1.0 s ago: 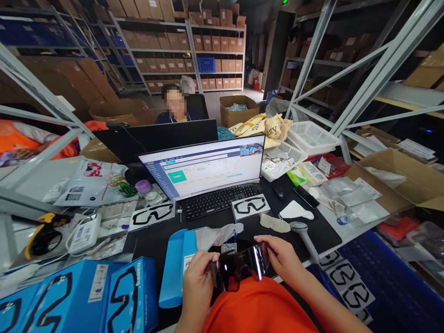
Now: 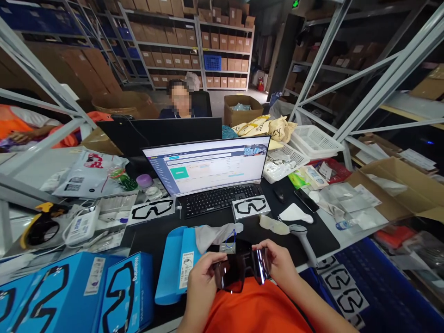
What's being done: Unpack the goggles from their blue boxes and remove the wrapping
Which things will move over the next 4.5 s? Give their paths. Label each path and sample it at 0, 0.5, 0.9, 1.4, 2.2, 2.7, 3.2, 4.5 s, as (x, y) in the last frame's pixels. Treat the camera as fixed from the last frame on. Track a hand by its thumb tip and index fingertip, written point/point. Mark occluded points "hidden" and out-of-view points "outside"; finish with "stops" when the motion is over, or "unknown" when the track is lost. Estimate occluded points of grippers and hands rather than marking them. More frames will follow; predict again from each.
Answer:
dark tinted goggle lens: (242, 267) (237, 262) (257, 254) (283, 240) (261, 241) (248, 260) (235, 252) (217, 247)
white translucent lens sleeve: (228, 231) (228, 231) (228, 231) (235, 227) (209, 252) (209, 262) (214, 254) (203, 238)
grey drawstring pouch: (206, 238) (206, 238) (206, 238) (207, 234) (198, 223) (193, 242) (190, 224) (190, 224)
left hand: (226, 261)/(227, 258) (223, 257)/(220, 252) (232, 263)/(229, 257) (235, 226)/(237, 225) (190, 254)/(198, 245) (203, 275)/(205, 268) (211, 249)/(213, 257) (201, 250)/(203, 254)
right hand: (260, 259)/(255, 252) (254, 262)/(250, 259) (280, 252)/(274, 250) (299, 249)/(293, 244) (276, 249)/(270, 244) (264, 264)/(259, 261) (247, 262)/(243, 258) (230, 251)/(220, 250)

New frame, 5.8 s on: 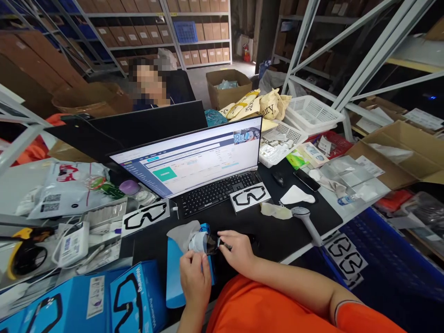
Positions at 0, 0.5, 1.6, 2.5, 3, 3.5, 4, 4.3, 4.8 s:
dark tinted goggle lens: (212, 244) (211, 248) (208, 241) hidden hidden (247, 237) (244, 267) (253, 274) (252, 278)
white translucent lens sleeve: (198, 243) (199, 245) (200, 232) (215, 236) (230, 236) (244, 235) (241, 265) (231, 269) (228, 278)
left hand: (204, 255)/(206, 256) (204, 259)/(205, 262) (201, 237)/(200, 244) (230, 247)/(235, 243) (253, 253)/(258, 246) (219, 258)/(223, 263) (219, 240)/(221, 240) (209, 236)/(213, 240) (237, 276)/(243, 265)
right hand: (221, 246)/(216, 243) (218, 251)/(216, 250) (217, 247)/(211, 245) (243, 252)/(233, 251) (263, 256)/(254, 257) (265, 254)/(257, 253) (274, 274)/(268, 277) (277, 277)/(273, 281) (276, 280)/(270, 283)

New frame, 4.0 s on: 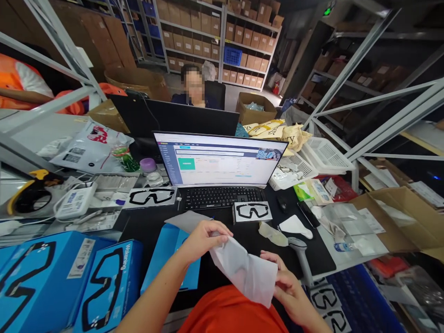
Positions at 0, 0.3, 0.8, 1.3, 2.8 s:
dark tinted goggle lens: (246, 273) (252, 284) (252, 286) (250, 299) hidden
white translucent lens sleeve: (243, 270) (235, 270) (235, 275) (237, 288) (239, 243)
left hand: (230, 238)/(229, 240) (222, 231)/(221, 237) (245, 276)/(251, 267) (252, 267)/(250, 274) unknown
right hand: (274, 289)/(265, 292) (278, 293)/(271, 297) (277, 294)/(268, 297) (271, 304)/(264, 306) (254, 272)/(250, 253)

